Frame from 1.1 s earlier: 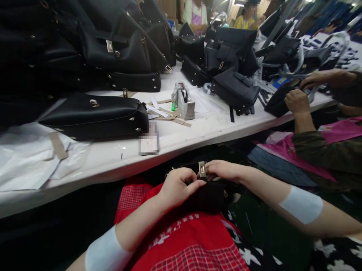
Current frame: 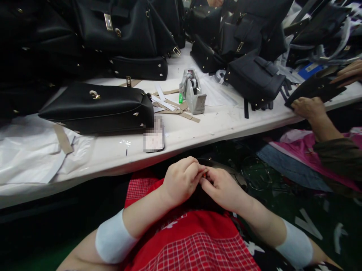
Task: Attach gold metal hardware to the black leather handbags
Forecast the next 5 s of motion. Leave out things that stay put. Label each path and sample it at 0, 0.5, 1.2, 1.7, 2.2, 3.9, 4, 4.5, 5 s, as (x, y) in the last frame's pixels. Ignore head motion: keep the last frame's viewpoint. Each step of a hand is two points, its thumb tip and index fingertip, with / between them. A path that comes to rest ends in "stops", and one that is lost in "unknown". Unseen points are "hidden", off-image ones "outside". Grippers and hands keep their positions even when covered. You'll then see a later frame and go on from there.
black leather handbag with gold clasp: (204, 192) (207, 195) (205, 192) (204, 189) (206, 198) (207, 175) (214, 191) (222, 196) (220, 197)
left hand: (203, 170)/(202, 171) (203, 173)/(200, 176) (196, 185)/(194, 192) (179, 169)/(181, 168) (207, 180)/(208, 182) unknown
right hand: (200, 178)/(203, 185) (205, 172)/(200, 180) (202, 174)/(205, 191) (211, 169)/(211, 188) (209, 173)/(211, 190) (213, 167)/(210, 165) (208, 177)/(206, 173) (215, 176)/(219, 183) (204, 180)/(206, 171)

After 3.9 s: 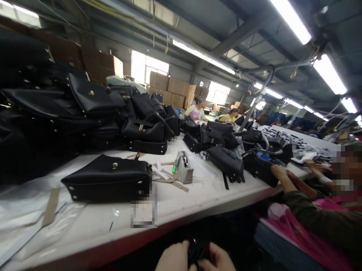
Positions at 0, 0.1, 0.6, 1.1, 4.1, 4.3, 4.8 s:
black leather handbag with gold clasp: (198, 254) outside outside outside hidden hidden hidden
right hand: (203, 240)/(200, 240) (199, 259)/(197, 255) (207, 261)/outside (195, 267)/(197, 254) (167, 172)/(168, 178) (159, 170)/(160, 174) (138, 170)/(136, 172)

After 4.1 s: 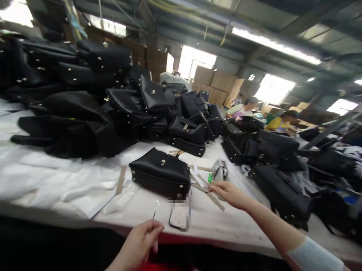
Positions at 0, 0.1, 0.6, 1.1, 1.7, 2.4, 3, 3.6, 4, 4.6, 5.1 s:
black leather handbag with gold clasp: (161, 172) (161, 172) (160, 174) outside outside outside outside outside outside outside outside
left hand: (162, 228)/(161, 239) (158, 231)/(156, 241) (133, 248)/(137, 250) (174, 260)/(178, 253) outside outside outside outside outside outside outside
right hand: (211, 189)/(210, 194) (201, 183)/(201, 186) (181, 174)/(179, 175) outside outside outside outside outside outside outside outside

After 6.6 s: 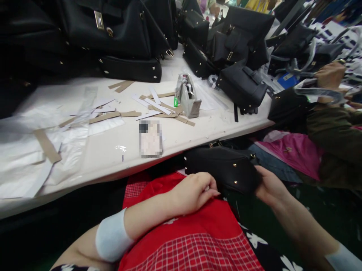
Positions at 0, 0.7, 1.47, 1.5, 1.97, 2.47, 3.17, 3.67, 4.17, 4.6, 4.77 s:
black leather handbag with gold clasp: hidden (228, 173) (226, 168) (226, 169) (224, 169) (225, 183) (218, 177) (207, 171) (202, 170) (199, 168) (198, 168)
small crumpled wad of protective film: hidden (177, 161) (177, 171) (177, 172) (181, 174) (181, 167) hidden hidden hidden hidden hidden
left hand: (214, 189)/(210, 192) (187, 161)/(185, 161) (187, 173)/(185, 171) (187, 173)/(185, 171) (192, 176)/(187, 179) (185, 170)/(184, 170) (206, 166)/(193, 176) (200, 159)/(197, 170) (196, 158)/(194, 170) (204, 178)/(207, 174) (208, 178)/(210, 176)

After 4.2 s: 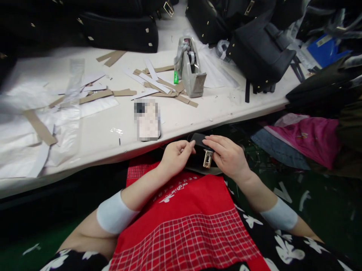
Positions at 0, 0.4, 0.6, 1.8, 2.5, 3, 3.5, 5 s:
black leather handbag with gold clasp: (203, 157) (200, 154) (199, 154) (200, 153) (201, 153) (202, 154) (211, 146) (216, 148)
left hand: (196, 143)/(194, 156) (204, 165)/(208, 160) (209, 166)/(211, 163) (200, 170)/(207, 163) (203, 175)/(205, 168) (205, 162)/(205, 165) (227, 155)/(225, 159) (251, 160)/(248, 163)
right hand: (214, 150)/(201, 142) (212, 147)/(202, 140) (208, 150)/(201, 144) (205, 152)/(198, 147) (206, 153)/(198, 148) (208, 154)/(200, 150) (228, 159)/(225, 148) (255, 165)/(253, 171)

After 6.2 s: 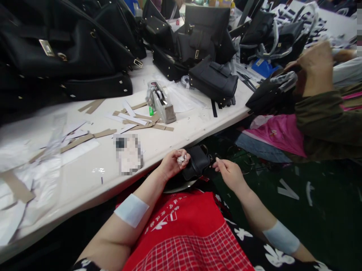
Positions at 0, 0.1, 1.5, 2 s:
black leather handbag with gold clasp: (195, 167) (193, 168) (191, 175) (209, 171)
right hand: (218, 160)/(214, 167) (215, 163)/(211, 162) (213, 161)/(214, 164) (225, 164)/(229, 180)

